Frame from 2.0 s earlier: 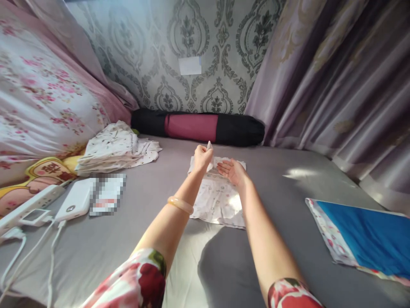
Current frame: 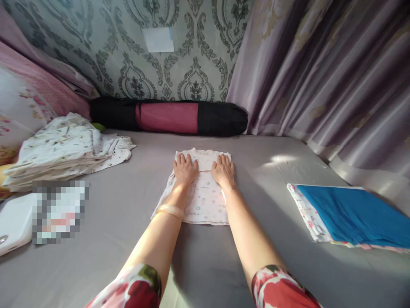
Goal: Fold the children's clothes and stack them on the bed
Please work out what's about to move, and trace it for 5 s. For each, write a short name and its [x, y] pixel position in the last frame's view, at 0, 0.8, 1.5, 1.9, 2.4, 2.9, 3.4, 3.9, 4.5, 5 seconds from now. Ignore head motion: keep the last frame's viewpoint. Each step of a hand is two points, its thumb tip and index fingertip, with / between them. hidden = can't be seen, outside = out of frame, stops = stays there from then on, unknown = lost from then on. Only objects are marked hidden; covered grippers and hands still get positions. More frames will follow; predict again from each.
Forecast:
white baby shirt with pastel dots: [203, 188] [203, 188] [200, 187] [199, 192] [201, 177] [202, 167] stops
left hand: [195, 161]/[188, 155] [198, 160]/[195, 154] [175, 178]/[166, 169] [167, 217]/[167, 196] [162, 186]/[164, 182] [173, 155]/[176, 154] [177, 152]/[175, 155] [187, 153]/[183, 151] [196, 161]/[192, 155] [190, 158]/[183, 152]
right hand: [215, 162]/[219, 156] [209, 160]/[210, 154] [232, 173]/[234, 171] [233, 213]/[229, 203] [240, 189]/[234, 186] [233, 158]/[230, 159] [230, 156]/[232, 159] [224, 152]/[225, 151] [203, 162]/[204, 154] [215, 160]/[220, 153]

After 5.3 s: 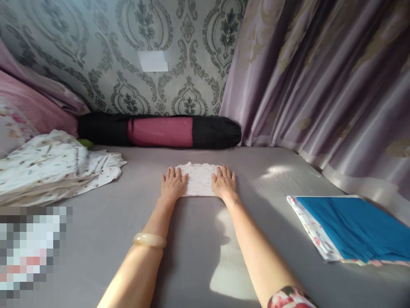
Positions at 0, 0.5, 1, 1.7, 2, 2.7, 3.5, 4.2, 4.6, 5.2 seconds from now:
left hand: [186, 174]/[179, 168] [189, 174]/[182, 167] [192, 175]/[186, 167] [182, 167]/[184, 162] [166, 168]/[168, 164] [159, 169]/[163, 164] [176, 169]/[180, 162] [192, 176]/[192, 170] [189, 175]/[187, 169] [186, 172]/[184, 170]
right hand: [214, 174]/[218, 167] [209, 174]/[212, 166] [206, 175]/[208, 166] [195, 175]/[197, 167] [189, 178]/[193, 168] [177, 175]/[181, 168] [185, 172]/[185, 164] [200, 176]/[200, 168] [209, 175]/[210, 166] [214, 172]/[217, 167]

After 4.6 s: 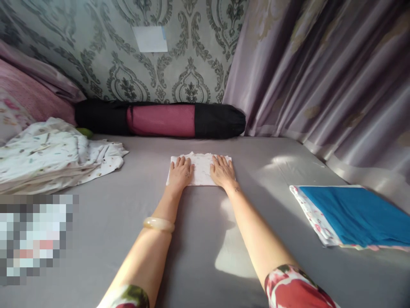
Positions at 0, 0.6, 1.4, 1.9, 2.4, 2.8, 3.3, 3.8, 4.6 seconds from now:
white baby shirt with pastel dots: [201, 169] [201, 169] [202, 169] [204, 169] [214, 218] [211, 235] stops
left hand: [192, 165]/[189, 159] [189, 163]/[187, 160] [184, 162]/[180, 159] [179, 155]/[178, 150] [166, 215]/[175, 205] [157, 258]/[177, 249] [202, 224]/[203, 205] [199, 221]/[194, 202] [198, 222]/[193, 202]
right hand: [213, 165]/[213, 157] [217, 163]/[220, 158] [223, 163]/[223, 159] [235, 158]/[233, 152] [261, 215]/[251, 210] [272, 254]/[249, 250] [209, 227]/[205, 204] [217, 218]/[215, 199] [227, 216]/[224, 198]

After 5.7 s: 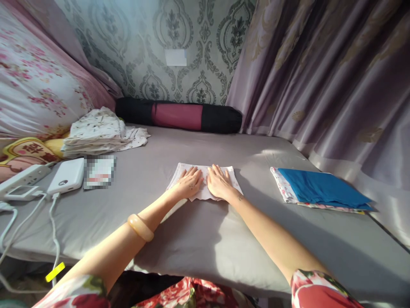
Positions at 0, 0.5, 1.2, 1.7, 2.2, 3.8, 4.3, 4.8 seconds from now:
white baby shirt with pastel dots: [205, 182] [205, 182] [206, 182] [207, 182] [204, 183] [200, 184] [206, 184] [275, 173]
left hand: [201, 179]/[201, 172] [180, 173]/[185, 166] [171, 171]/[176, 166] [174, 173]/[178, 166] [198, 185]/[199, 175] [184, 176]/[176, 177] unknown
right hand: [208, 177]/[208, 168] [195, 176]/[197, 167] [180, 176]/[182, 166] [179, 173]/[179, 164] [202, 180]/[200, 170] [235, 178]/[235, 180] [241, 181]/[245, 184] [319, 170]/[314, 171]

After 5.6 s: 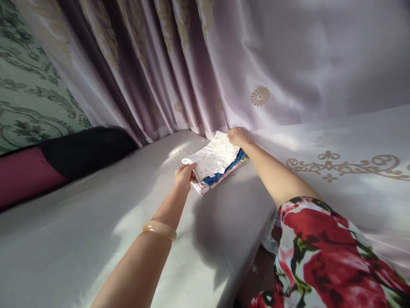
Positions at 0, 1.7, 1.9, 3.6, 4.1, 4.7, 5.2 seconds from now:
white baby shirt with pastel dots: [213, 157] hidden [186, 178] stops
left hand: [196, 164]/[193, 166] [100, 231]/[106, 225] [20, 265]/[24, 264] unknown

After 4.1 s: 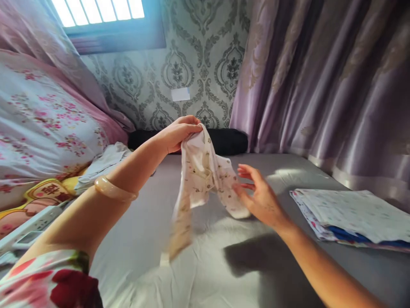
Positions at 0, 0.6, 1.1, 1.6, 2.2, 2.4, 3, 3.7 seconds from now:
cream baby shirt with olive prints: [202, 175] [200, 187] [228, 205] [243, 210] [235, 207] [229, 199] [208, 169] [216, 155]
left hand: [204, 130]/[201, 128] [207, 143]/[202, 141] [210, 181]/[207, 178] [214, 207]/[209, 196] [201, 182]/[200, 182] [188, 169]/[190, 168] [191, 146]/[183, 145] [198, 139]/[195, 142]
right hand: [234, 185]/[238, 167] [219, 184]/[219, 182] [243, 178]/[243, 175] [263, 176]/[257, 175] [262, 175]/[255, 174] [258, 167]/[252, 168] [252, 136]/[248, 140] [246, 138]/[243, 142]

